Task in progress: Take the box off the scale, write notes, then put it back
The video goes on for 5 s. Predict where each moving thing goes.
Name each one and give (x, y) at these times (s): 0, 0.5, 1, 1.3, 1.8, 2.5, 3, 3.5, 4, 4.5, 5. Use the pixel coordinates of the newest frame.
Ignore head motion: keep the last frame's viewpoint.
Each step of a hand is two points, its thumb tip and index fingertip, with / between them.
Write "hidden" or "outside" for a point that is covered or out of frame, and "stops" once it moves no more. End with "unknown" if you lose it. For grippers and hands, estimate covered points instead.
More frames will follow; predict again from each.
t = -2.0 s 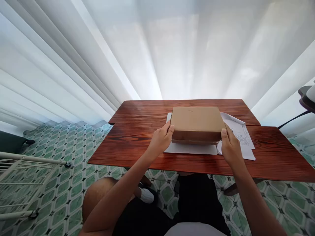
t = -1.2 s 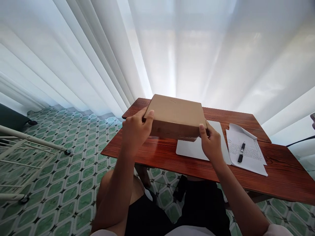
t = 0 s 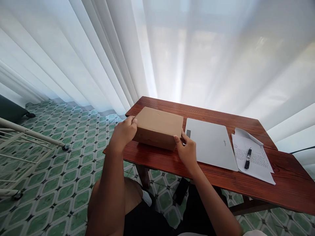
brown cardboard box: (158, 128) (156, 128) (192, 128) stops
black pen: (248, 158) (248, 158) (248, 158) (248, 158) (248, 158) (252, 150) (269, 162) stops
left hand: (135, 119)/(137, 118) (133, 123)/(133, 122) (139, 118)/(142, 105) (216, 157)/(227, 148) (262, 195)/(265, 191) (253, 191)/(258, 184) (253, 190)/(258, 185) (252, 192)/(254, 185) stops
right hand: (175, 135)/(179, 128) (170, 140)/(174, 131) (200, 151)/(194, 145) (250, 154)/(244, 149) (252, 151)/(247, 151) (255, 151)/(250, 145) (247, 154)/(251, 160) (245, 154)/(251, 162) stops

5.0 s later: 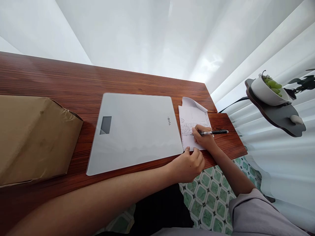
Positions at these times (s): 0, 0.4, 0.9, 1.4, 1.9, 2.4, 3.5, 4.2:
black pen: (211, 132) (212, 132) (219, 136) (199, 124) (196, 117) stops
right hand: (192, 128)/(197, 136) (192, 129)/(197, 137) (200, 125)/(202, 132) (204, 122)/(205, 116) (203, 121)/(204, 115) (207, 118)/(202, 122) (208, 120)/(204, 124) (81, 129)/(78, 119)

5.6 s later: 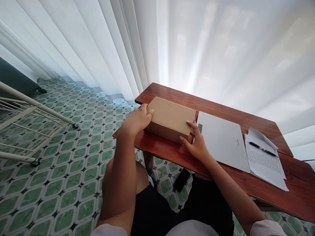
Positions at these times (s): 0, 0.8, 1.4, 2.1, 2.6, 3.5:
brown cardboard box: (170, 119) (171, 117) (190, 112) (229, 120) (243, 130) (239, 133)
left hand: (152, 110)/(147, 107) (152, 109)/(145, 104) (168, 107)/(163, 97) (207, 124)/(207, 110) (223, 127)/(221, 119) (217, 130)/(216, 123)
right hand: (181, 138)/(186, 122) (177, 139)/(186, 122) (198, 136)/(210, 123) (240, 141)/(249, 127) (259, 145)/(264, 134) (252, 147)/(257, 137)

